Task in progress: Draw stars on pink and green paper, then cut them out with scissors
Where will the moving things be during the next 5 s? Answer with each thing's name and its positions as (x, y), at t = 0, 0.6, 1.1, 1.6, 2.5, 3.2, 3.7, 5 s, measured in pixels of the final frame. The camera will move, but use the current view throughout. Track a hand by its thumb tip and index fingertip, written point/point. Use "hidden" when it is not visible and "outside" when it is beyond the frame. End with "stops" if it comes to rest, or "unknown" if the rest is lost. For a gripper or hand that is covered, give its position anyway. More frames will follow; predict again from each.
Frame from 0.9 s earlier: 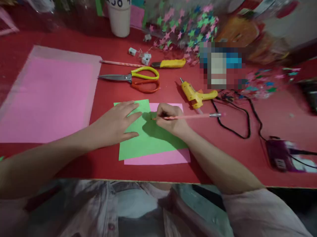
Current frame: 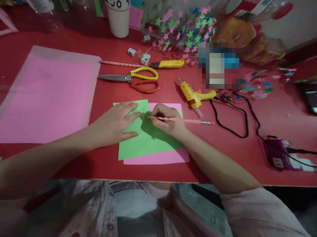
pink patterned pencil with eraser: (180, 120) (179, 123) (183, 122) (185, 122) (181, 127) (199, 110) (191, 116) (168, 133)
green paper sheet: (150, 130) (149, 130) (150, 131) (149, 131) (149, 130) (153, 128) (158, 127) (159, 124)
left hand: (137, 133)/(140, 114) (137, 133)/(140, 114) (137, 133)/(140, 114) (137, 133)/(140, 114) (137, 132)/(141, 114) (141, 131)/(140, 107) stops
right hand: (151, 118)/(156, 119) (151, 118)/(154, 119) (155, 118)/(159, 118) (156, 116)/(160, 118) (152, 123)/(155, 125) (162, 100)/(167, 106) (160, 105)/(164, 106) (140, 132)/(142, 134)

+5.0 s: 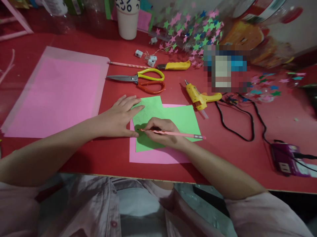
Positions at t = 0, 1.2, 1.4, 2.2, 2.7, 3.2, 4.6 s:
pink patterned pencil with eraser: (173, 134) (175, 133) (176, 134) (179, 134) (172, 136) (170, 137) (174, 141)

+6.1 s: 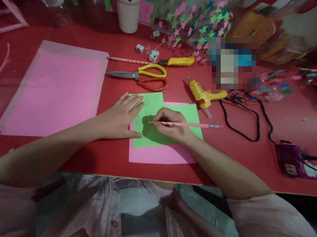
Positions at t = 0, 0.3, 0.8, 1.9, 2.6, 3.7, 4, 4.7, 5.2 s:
pink patterned pencil with eraser: (185, 124) (183, 124) (183, 124) (189, 125) (184, 126) (184, 127) (186, 127) (186, 130) (183, 132)

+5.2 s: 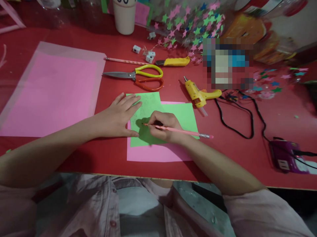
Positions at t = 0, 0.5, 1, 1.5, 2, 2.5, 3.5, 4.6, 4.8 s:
pink patterned pencil with eraser: (179, 130) (192, 113) (184, 122) (182, 121) (182, 121) (183, 121) (187, 122) (179, 125) (182, 124)
right hand: (151, 126)/(152, 128) (159, 105)/(161, 114) (154, 122)/(156, 123) (153, 122)/(155, 123) (153, 117)/(157, 118) (154, 119)/(159, 119) (157, 121)/(161, 122) (151, 121)/(155, 123) (153, 120)/(157, 121)

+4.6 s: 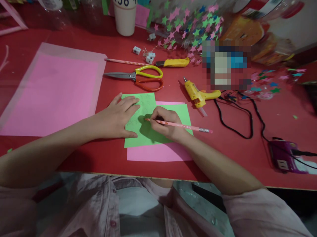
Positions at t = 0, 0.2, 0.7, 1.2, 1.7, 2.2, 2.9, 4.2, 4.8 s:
pink patterned pencil with eraser: (179, 125) (181, 124) (185, 123) (184, 126) (181, 129) (181, 126) (184, 123) (187, 118) (190, 117)
right hand: (151, 121)/(155, 123) (153, 120)/(157, 121) (156, 118)/(161, 120) (155, 121)/(160, 122) (153, 124)/(156, 126) (153, 122)/(156, 124) (155, 119)/(157, 118) (156, 114)/(161, 116) (159, 118)/(163, 118)

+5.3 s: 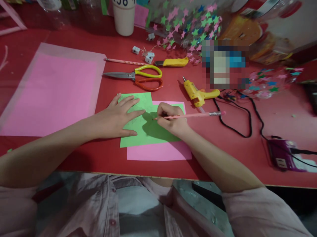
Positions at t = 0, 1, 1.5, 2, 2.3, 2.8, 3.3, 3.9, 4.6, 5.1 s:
pink patterned pencil with eraser: (190, 115) (181, 121) (185, 121) (188, 120) (188, 122) (185, 125) (193, 114) (195, 119) (189, 114) (172, 131)
green paper sheet: (152, 120) (152, 121) (152, 120) (152, 120) (152, 120) (152, 121) (152, 121) (155, 120) (162, 119) (162, 118)
left hand: (136, 131)/(143, 111) (136, 132)/(143, 111) (136, 131)/(143, 111) (136, 132)/(143, 111) (136, 132)/(143, 111) (136, 132)/(143, 112) (136, 131)/(143, 111) (133, 131)/(136, 104) (139, 129)/(142, 104) (135, 134)/(141, 107)
right hand: (159, 119)/(162, 118) (153, 118)/(157, 119) (157, 117)/(160, 117) (159, 116)/(162, 117) (158, 117)/(161, 118) (156, 121)/(159, 122) (160, 107)/(165, 112) (166, 104)/(170, 104) (156, 112)/(160, 113) (145, 130)/(147, 132)

